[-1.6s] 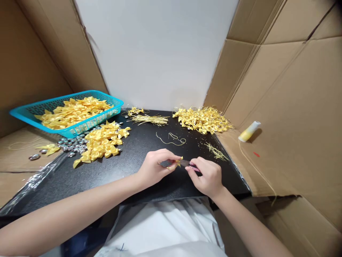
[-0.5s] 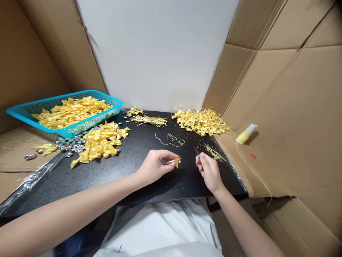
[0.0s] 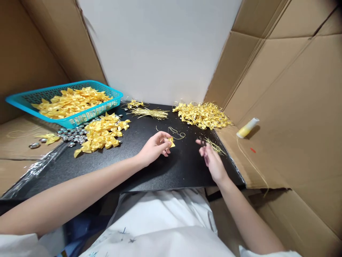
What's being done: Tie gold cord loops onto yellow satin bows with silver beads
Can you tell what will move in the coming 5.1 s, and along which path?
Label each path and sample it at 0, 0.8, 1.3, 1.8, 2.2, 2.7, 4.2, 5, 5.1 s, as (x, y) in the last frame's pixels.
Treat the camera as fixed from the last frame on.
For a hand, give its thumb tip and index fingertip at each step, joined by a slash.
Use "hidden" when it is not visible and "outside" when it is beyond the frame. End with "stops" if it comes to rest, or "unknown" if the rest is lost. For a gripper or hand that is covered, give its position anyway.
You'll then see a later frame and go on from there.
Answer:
pink-handled thread snips: (204, 145) (198, 142) (194, 144) (195, 149) (196, 151) (196, 151) (189, 152) stops
yellow satin bow with bead and loop: (171, 142) (175, 153) (176, 153) (176, 151) (176, 151) (177, 150) (178, 153) stops
left hand: (174, 143)/(170, 139) (177, 147)/(173, 149) (174, 141)/(178, 138) (174, 152)/(180, 143) (178, 150)/(179, 146) stops
right hand: (206, 143)/(198, 150) (179, 150)/(194, 151) (178, 151)/(192, 153) (180, 152)/(193, 157) (181, 150)/(193, 158) (196, 155)/(193, 157) (184, 152)/(186, 152) stops

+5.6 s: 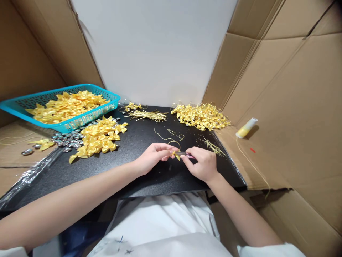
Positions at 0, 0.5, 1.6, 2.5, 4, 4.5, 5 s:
pink-handled thread snips: (188, 155) (194, 152) (188, 165) (212, 158) (189, 158) stops
yellow satin bow with bead and loop: (177, 156) (177, 153) (175, 152) (173, 145) (175, 154) stops
left hand: (175, 153)/(178, 152) (175, 152)/(178, 150) (175, 150)/(175, 147) (172, 146)/(172, 142) (173, 159)/(184, 151) stops
right hand: (182, 155)/(186, 157) (186, 153)/(192, 156) (182, 159)/(176, 159) (211, 149)/(199, 152) (184, 159)/(185, 158) stops

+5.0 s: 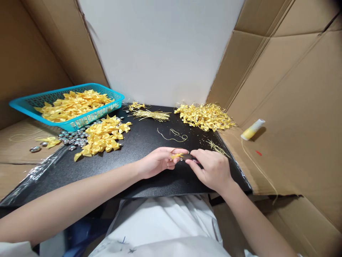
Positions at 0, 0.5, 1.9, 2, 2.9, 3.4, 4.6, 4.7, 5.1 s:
pink-handled thread snips: (191, 158) (191, 158) (237, 149) (237, 149) (239, 152) stops
yellow satin bow with bead and loop: (177, 156) (178, 157) (169, 136) (171, 137) (180, 147) (182, 149) (179, 147) (177, 150) (173, 142)
left hand: (178, 160)/(188, 153) (179, 159)/(187, 154) (170, 141)/(173, 136) (170, 142)/(171, 137) (174, 149)/(178, 147) (184, 157)/(184, 162) (179, 155)/(176, 152) (178, 151)/(175, 153) (176, 143)/(170, 146)
right hand: (188, 159)/(191, 158) (189, 158)/(191, 158) (229, 142)/(230, 138) (212, 139)/(212, 134) (182, 141)/(179, 144) (182, 152)/(179, 146) (178, 146)/(176, 145) (174, 145)/(171, 146) (183, 132)/(183, 136)

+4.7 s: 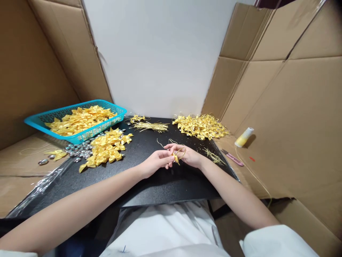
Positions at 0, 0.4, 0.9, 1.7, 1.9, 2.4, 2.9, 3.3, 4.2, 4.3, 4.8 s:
yellow satin bow with bead and loop: (176, 158) (172, 151) (176, 163) (229, 129) hidden hidden hidden hidden hidden hidden hidden
long gold cord: (160, 144) (160, 144) (160, 144) (160, 144) (160, 144) (171, 149) (172, 152) (172, 152) (168, 152) (168, 152) (173, 154)
left hand: (177, 159)/(174, 161) (174, 152)/(169, 155) (176, 164)/(176, 166) (171, 160)/(174, 160) (168, 154)/(170, 154) (161, 151)/(165, 149) (170, 164)/(170, 150) (166, 153)/(165, 146) (154, 141)/(155, 142) (151, 139)/(153, 140) (164, 147)/(165, 146)
right hand: (173, 153)/(171, 155) (181, 141)/(181, 145) (177, 150)/(178, 149) (223, 121)/(225, 122) (221, 120)/(222, 120) (177, 148)/(178, 147) (181, 145)/(181, 146) (183, 141)/(183, 144) (180, 144)/(180, 147) (180, 144)/(180, 147) (180, 140)/(180, 143)

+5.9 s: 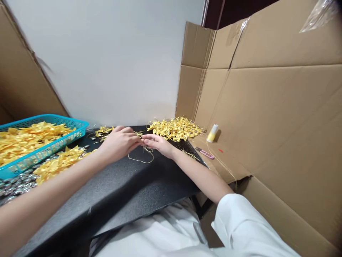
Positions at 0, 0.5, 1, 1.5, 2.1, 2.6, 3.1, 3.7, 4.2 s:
long gold cord: (143, 161) (183, 168) (192, 168) (202, 170) (221, 160) (251, 126) outside (235, 170) (236, 171)
left hand: (143, 145)/(139, 147) (170, 121)/(164, 123) (189, 135)/(185, 138) (207, 147)/(208, 143) (202, 138)/(200, 126) (137, 158)/(137, 153) (133, 164)/(134, 163) (133, 167)/(136, 168) (134, 168)/(136, 169)
right hand: (142, 140)/(141, 139) (187, 139)/(182, 149) (246, 210)/(253, 220) (202, 151)/(202, 145) (243, 142)/(241, 143) (292, 106)/(287, 106) outside (213, 140)/(212, 143) (210, 142)/(209, 143)

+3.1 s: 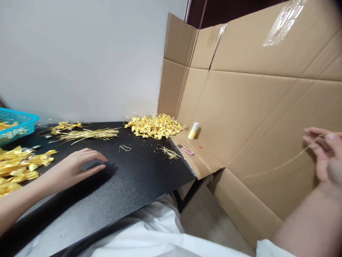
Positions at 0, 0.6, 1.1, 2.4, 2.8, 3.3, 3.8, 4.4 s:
long gold cord: (289, 161) (211, 164) (212, 166) (209, 160) stops
short gold cord: (125, 148) (125, 148) (125, 148) (121, 152) (122, 153) (134, 153) (132, 155) (131, 155)
left hand: (104, 166)/(106, 165) (104, 170)/(107, 171) (106, 171)/(108, 172) (95, 167)/(97, 168) (103, 167)/(107, 161) (136, 165)/(139, 152) (132, 167)/(135, 154) (131, 158)/(131, 157)
right hand: (329, 139)/(325, 130) (193, 138)/(192, 140) (190, 139)/(190, 141) (118, 150)/(116, 152) (131, 153)/(127, 151) (140, 156)/(137, 154) (140, 153)/(141, 154) (136, 152)/(136, 154)

